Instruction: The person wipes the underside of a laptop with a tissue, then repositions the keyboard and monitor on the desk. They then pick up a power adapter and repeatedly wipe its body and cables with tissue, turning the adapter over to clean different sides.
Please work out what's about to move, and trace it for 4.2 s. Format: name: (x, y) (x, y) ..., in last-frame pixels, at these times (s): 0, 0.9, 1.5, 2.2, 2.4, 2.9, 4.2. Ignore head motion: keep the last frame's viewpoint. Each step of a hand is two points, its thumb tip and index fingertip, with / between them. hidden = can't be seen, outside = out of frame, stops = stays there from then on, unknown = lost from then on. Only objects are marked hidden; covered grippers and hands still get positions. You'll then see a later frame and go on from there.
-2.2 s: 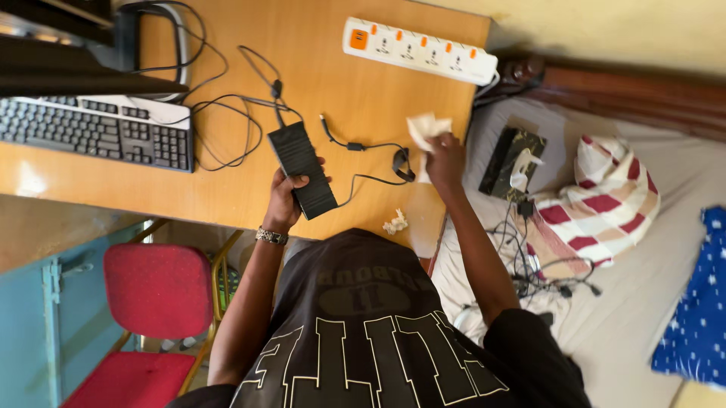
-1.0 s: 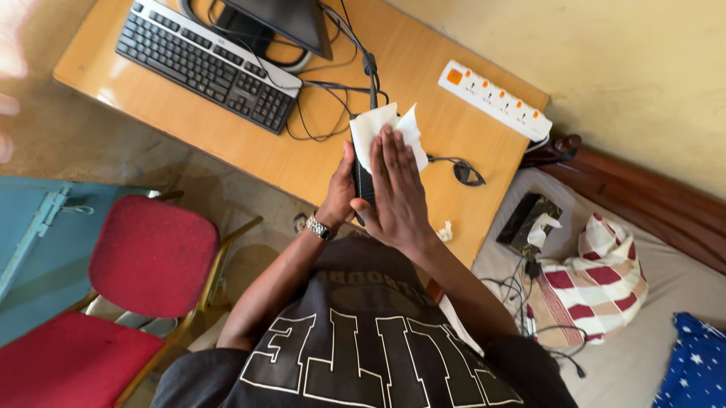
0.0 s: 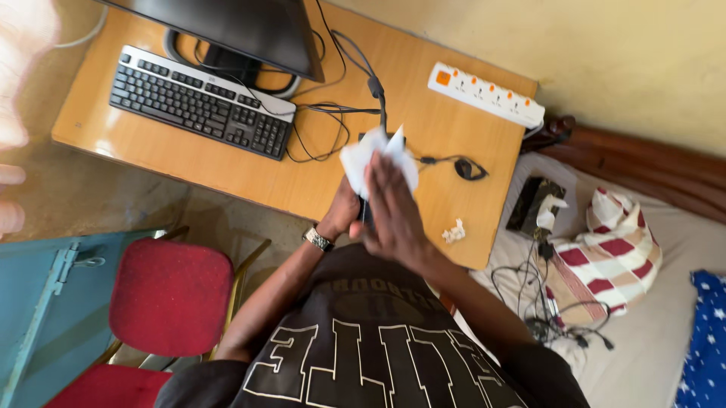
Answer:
black power adapter with cable: (365, 195) (369, 173) (339, 158) (331, 172) (339, 172) (341, 184) (348, 172)
white tissue sheet: (379, 159) (392, 181) (384, 167) (393, 175) (385, 174) (366, 147) (365, 162)
left hand: (365, 178)/(376, 170) (339, 152)/(380, 156) (330, 144)/(336, 134) (315, 153)/(329, 143) (324, 150)/(339, 142) (340, 161)/(345, 143) (335, 164)/(356, 155)
right hand: (357, 231)/(379, 167) (385, 226)/(399, 181) (394, 179)/(408, 169) (407, 186)/(405, 169) (392, 191)/(391, 163) (350, 200)/(356, 161) (372, 202)/(367, 170)

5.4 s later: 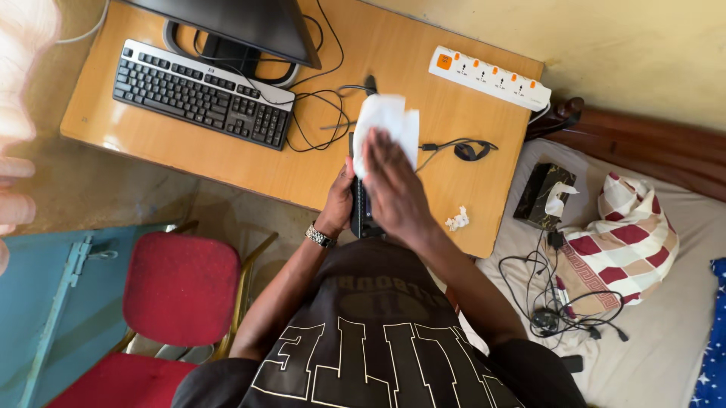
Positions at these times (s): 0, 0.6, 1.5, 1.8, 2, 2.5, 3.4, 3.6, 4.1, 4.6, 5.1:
black power adapter with cable: (361, 193) (355, 174) (364, 194) (355, 160) (355, 178) (345, 172) (357, 164) (356, 192) (378, 191) (377, 201) (374, 202)
white tissue sheet: (386, 127) (393, 188) (374, 118) (365, 175) (367, 145) (368, 167) (376, 171) (379, 144) (399, 125) (389, 151) (384, 151)
left hand: (347, 164)/(370, 152) (332, 146)/(365, 148) (341, 155)/(363, 146) (336, 151)/(360, 147) (332, 151)/(367, 146) (329, 153)/(358, 152) (338, 157)/(364, 153) (348, 158)/(367, 151) (366, 168)/(385, 169) (390, 205)/(375, 173) (383, 200)/(370, 175)
right hand: (365, 191)/(366, 153) (407, 199)/(398, 175) (366, 176)/(364, 138) (364, 221)/(359, 187) (381, 180)/(375, 151) (365, 215)/(357, 186) (364, 209)/(361, 175) (363, 197)/(361, 163) (394, 166)/(399, 134) (411, 162)/(409, 156) (402, 158)/(410, 157)

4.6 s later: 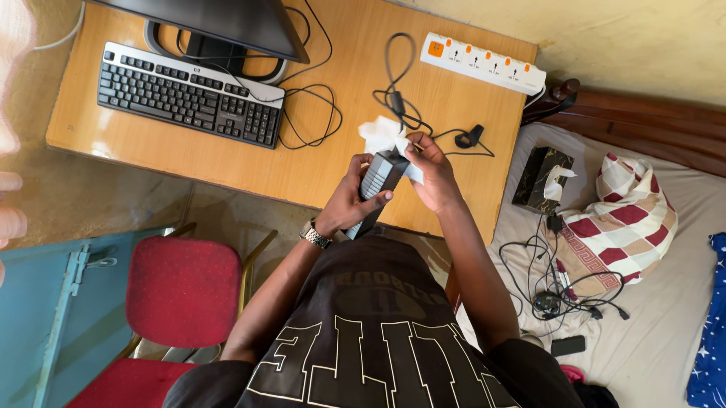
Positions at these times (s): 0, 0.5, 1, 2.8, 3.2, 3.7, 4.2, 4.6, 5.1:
black power adapter with cable: (375, 190) (373, 192) (368, 196) (409, 196) (419, 194) (412, 178) (411, 177) (404, 181) (394, 173)
white tissue sheet: (388, 138) (382, 138) (386, 145) (429, 189) (439, 184) (418, 162) (441, 139) (428, 129) (444, 121)
left hand: (389, 195)/(374, 161) (382, 190)/(368, 164) (377, 195)/(363, 171) outside (394, 119)/(377, 79) (417, 195)/(418, 158) (414, 196)/(410, 160) (408, 199)/(397, 162) (397, 190)/(391, 154)
right hand: (411, 150)/(408, 144) (402, 146)/(410, 145) (402, 136)/(408, 136) (440, 183)/(440, 172) (451, 179)/(450, 165) (432, 164)/(428, 147) (461, 136)/(450, 132) (447, 118)/(443, 121) (464, 105)/(463, 111)

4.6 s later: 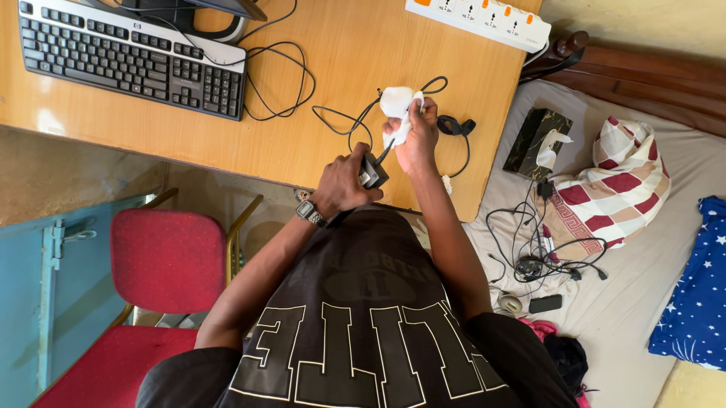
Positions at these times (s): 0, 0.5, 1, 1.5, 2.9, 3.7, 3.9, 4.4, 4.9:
black power adapter with cable: (372, 172) (367, 158) (374, 150) (360, 155) (366, 133) (355, 154) (386, 155) (355, 151) (356, 146)
white tissue sheet: (399, 112) (419, 102) (415, 117) (434, 143) (403, 107) (424, 105) (431, 92) (407, 109) (421, 111)
left hand: (376, 192)/(365, 150) (371, 177)/(363, 138) (396, 136)/(395, 118) (376, 131)/(382, 135) (388, 126)/(392, 115) (394, 168)/(400, 151) (390, 160)/(398, 148) (399, 159)/(393, 164) (406, 165)/(413, 164)
right hand: (420, 100)/(417, 103) (440, 83)/(440, 89) (438, 97)/(436, 102) (446, 129)/(445, 124) (416, 90)/(423, 87) (436, 81)/(430, 77) (442, 65)/(441, 62) (418, 82)/(421, 87) (433, 85)/(440, 82)

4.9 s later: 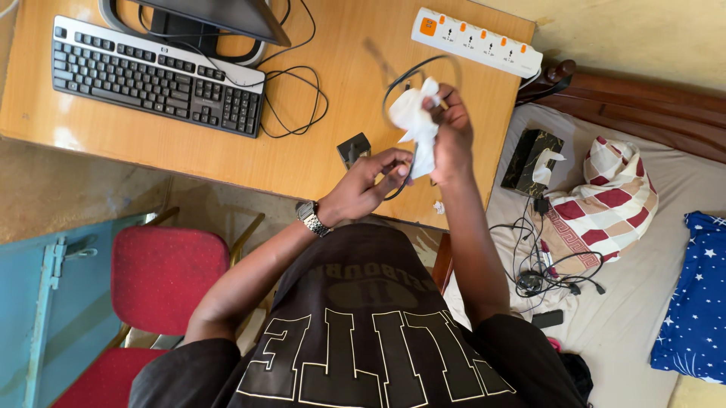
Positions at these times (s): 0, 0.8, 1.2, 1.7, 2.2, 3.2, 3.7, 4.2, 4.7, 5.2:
black power adapter with cable: (356, 153) (351, 166) (359, 178) (363, 184) (368, 184) (358, 182) (355, 181) stops
white tissue sheet: (416, 122) (403, 123) (376, 135) (369, 126) (374, 127) (373, 147) (370, 165) (390, 193) (406, 176) (390, 171)
left hand: (404, 170)/(410, 170) (365, 163)/(372, 158) (372, 164)/(374, 162) (355, 165)/(370, 164) (360, 171)/(355, 173) (333, 147)/(340, 134) (354, 141)/(360, 133) (330, 4)/outside (352, 65)/(355, 37) (396, 139)/(391, 131)
right hand: (427, 99)/(433, 96) (416, 103)/(421, 105) (384, 116)/(390, 115) (374, 103)/(377, 101) (383, 99)/(385, 98) (370, 124)/(375, 117) (364, 146)/(369, 136) (383, 180)/(380, 169) (407, 158)/(405, 149) (389, 146)/(390, 139)

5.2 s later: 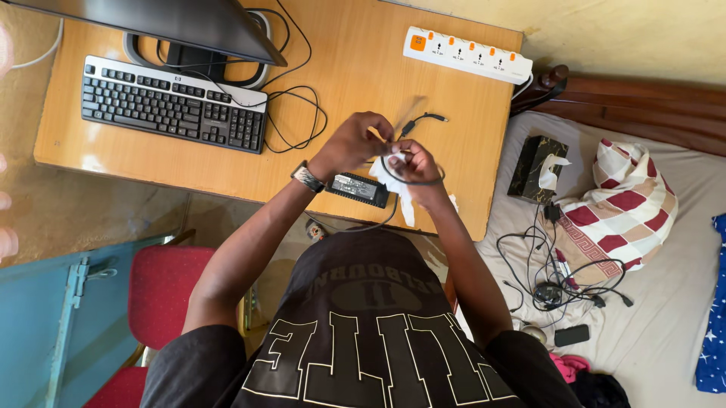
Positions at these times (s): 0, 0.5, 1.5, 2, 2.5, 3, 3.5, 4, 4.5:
black power adapter with cable: (357, 189) (357, 190) (352, 191) (343, 178) (347, 185) (354, 188) (348, 193) (355, 194) (357, 203)
white tissue sheet: (394, 181) (407, 188) (406, 187) (372, 168) (363, 156) (388, 143) (377, 155) (376, 151) (372, 157)
left hand: (395, 150)/(389, 142) (337, 107)/(335, 96) (318, 24)/(325, 16) (366, 189)/(361, 186) (336, 197)/(347, 203) (357, 213)/(356, 216) (360, 199)/(365, 203) (343, 225)/(347, 220) (362, 149)/(358, 148)
right hand: (390, 157)/(392, 150) (399, 165)/(393, 155) (400, 168)/(397, 164) (372, 153)/(373, 142) (363, 131)/(368, 126) (383, 118)/(378, 120) (376, 137)/(388, 126) (381, 134)/(394, 124) (362, 150)/(375, 152)

